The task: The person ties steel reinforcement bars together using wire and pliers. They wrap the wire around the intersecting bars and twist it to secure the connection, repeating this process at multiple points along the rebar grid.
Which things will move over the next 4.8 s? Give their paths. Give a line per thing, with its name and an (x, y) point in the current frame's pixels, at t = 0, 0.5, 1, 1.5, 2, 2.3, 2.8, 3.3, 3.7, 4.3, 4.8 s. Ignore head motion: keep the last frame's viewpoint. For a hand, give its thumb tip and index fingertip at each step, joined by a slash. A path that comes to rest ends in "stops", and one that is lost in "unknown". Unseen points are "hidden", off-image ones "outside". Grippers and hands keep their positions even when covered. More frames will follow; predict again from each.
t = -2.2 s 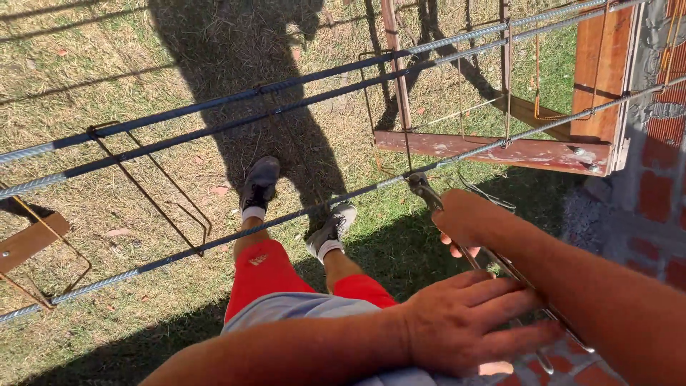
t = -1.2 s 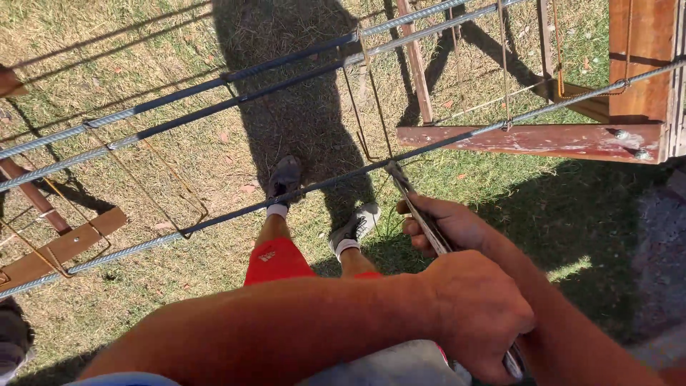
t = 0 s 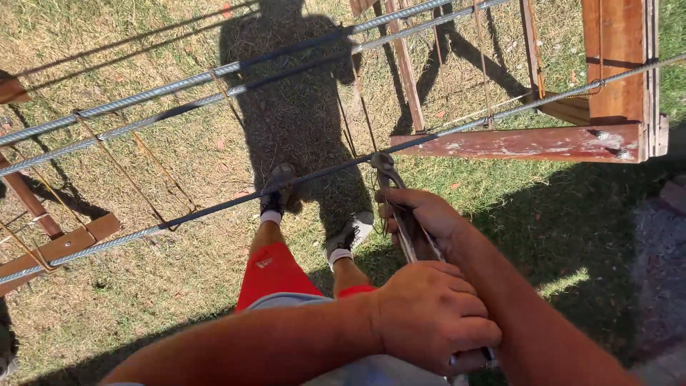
long steel end-cutting pliers: (420, 247) (397, 252) (428, 252) (399, 244) (424, 249) (421, 250) (406, 255) (416, 255) (413, 261) (496, 336) (532, 355)
coil of thin tie wire: (379, 220) (405, 193) (421, 182) (407, 203) (393, 204) (384, 204) (402, 197) (419, 191) (423, 204) (530, 294) (578, 341)
left hand: (500, 345)/(495, 333) outside/(384, 374) (519, 367)/(511, 353) outside/(412, 370) (502, 352)/(506, 354) (516, 370)/(494, 355) outside (496, 359)/(485, 355) outside/(449, 368) (360, 179)/(366, 135) (374, 165)/(371, 144)
right hand: (387, 197)/(377, 202) (378, 200)/(365, 216) (385, 200)/(373, 207) (375, 245)/(377, 248) (392, 221)/(386, 234) (391, 211)/(387, 229) (379, 225)/(385, 243) (391, 217)/(375, 218) (400, 218)/(376, 226) (486, 334)/(464, 317) (528, 372)/(510, 350)

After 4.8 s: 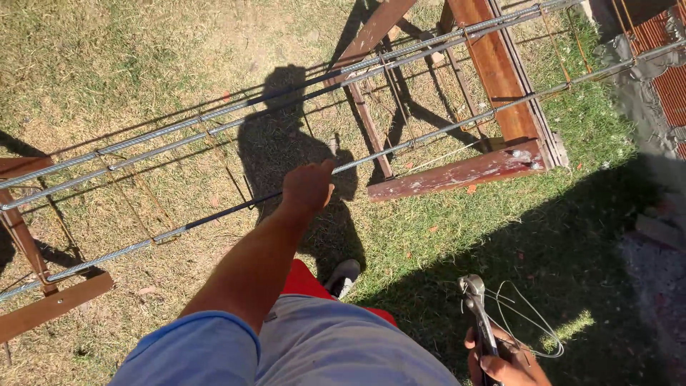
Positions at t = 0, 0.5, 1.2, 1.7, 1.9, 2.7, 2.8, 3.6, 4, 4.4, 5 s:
long steel end-cutting pliers: (487, 343) (497, 343) (531, 347) outside outside (294, 299) (347, 223) (411, 171) (396, 174) (400, 151) (394, 154)
coil of thin tie wire: (523, 322) (539, 324) (580, 315) (533, 357) (441, 362) (110, 276) (93, 264) (293, 212) (333, 202) hidden hidden
left hand: (332, 186)/(328, 169) (327, 184)/(325, 173) (371, 200)/(356, 180) (479, 249)/(476, 288) (409, 300)/(448, 340) (74, 243)/(118, 239) (60, 233)/(82, 289) (335, 213)/(319, 210) (327, 209)/(326, 209) (323, 207)/(322, 207) (324, 207)/(317, 202)
right hand: (484, 360)/(467, 344) (492, 368)/(482, 356) (528, 366)/(499, 336) outside/(469, 350) outside (282, 309)/(280, 303) (320, 227)/(315, 213) (370, 154)/(367, 151) (361, 177)/(361, 177) (367, 167)/(366, 168) (355, 146)/(356, 147)

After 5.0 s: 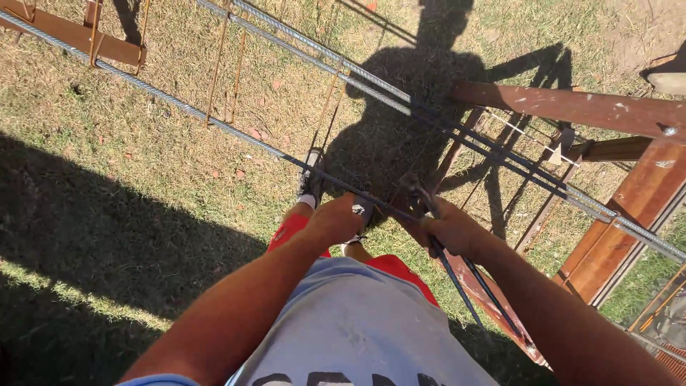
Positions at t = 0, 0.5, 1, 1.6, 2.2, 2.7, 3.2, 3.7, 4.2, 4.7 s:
long steel end-cutting pliers: (450, 247) (402, 300) (442, 258) (440, 254) (391, 276) hidden hidden hidden hidden hidden
coil of thin tie wire: hidden hidden (325, 214) hidden hidden (83, 304) (187, 310) (270, 217) (272, 158) (300, 204)
left hand: (357, 221)/(354, 204) (334, 197)/(338, 171) (336, 195)/(336, 177) (329, 201)/(334, 174) (273, 274)/(271, 257) (108, 298)/(113, 271) (181, 308)/(185, 268) (268, 222)/(264, 206) (297, 162)/(296, 168) (295, 182)/(299, 155)
right hand: (429, 207)/(428, 204) (398, 294)/(399, 300) (418, 247)/(421, 256) (414, 256)/(421, 262) (389, 293)/(383, 276) outside outside (330, 164)/(333, 152) (321, 147)/(316, 146) (318, 149)/(321, 144)

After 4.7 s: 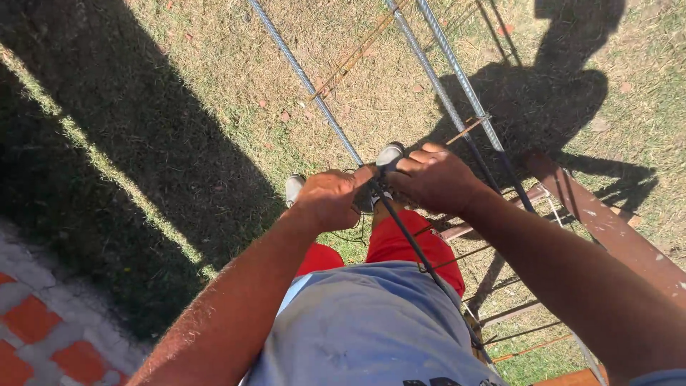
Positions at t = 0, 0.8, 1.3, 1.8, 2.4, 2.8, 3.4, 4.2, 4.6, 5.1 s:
coil of thin tie wire: (348, 225) (353, 216) (348, 165) (346, 163) (343, 197) (258, 240) (50, 365) outside outside outside
left hand: (355, 203)/(372, 178) (377, 205)/(370, 183) (382, 204)/(368, 180) (375, 190)/(371, 177) (360, 195)/(350, 174) (255, 208)/(288, 201) outside/(38, 312) outside outside outside
right hand: (394, 186)/(400, 182) (392, 164)/(399, 170) (391, 167)/(405, 169) (399, 170)/(410, 169) (397, 177)/(410, 167) (269, 273)/(270, 208) (74, 343)/(95, 338) outside outside outside

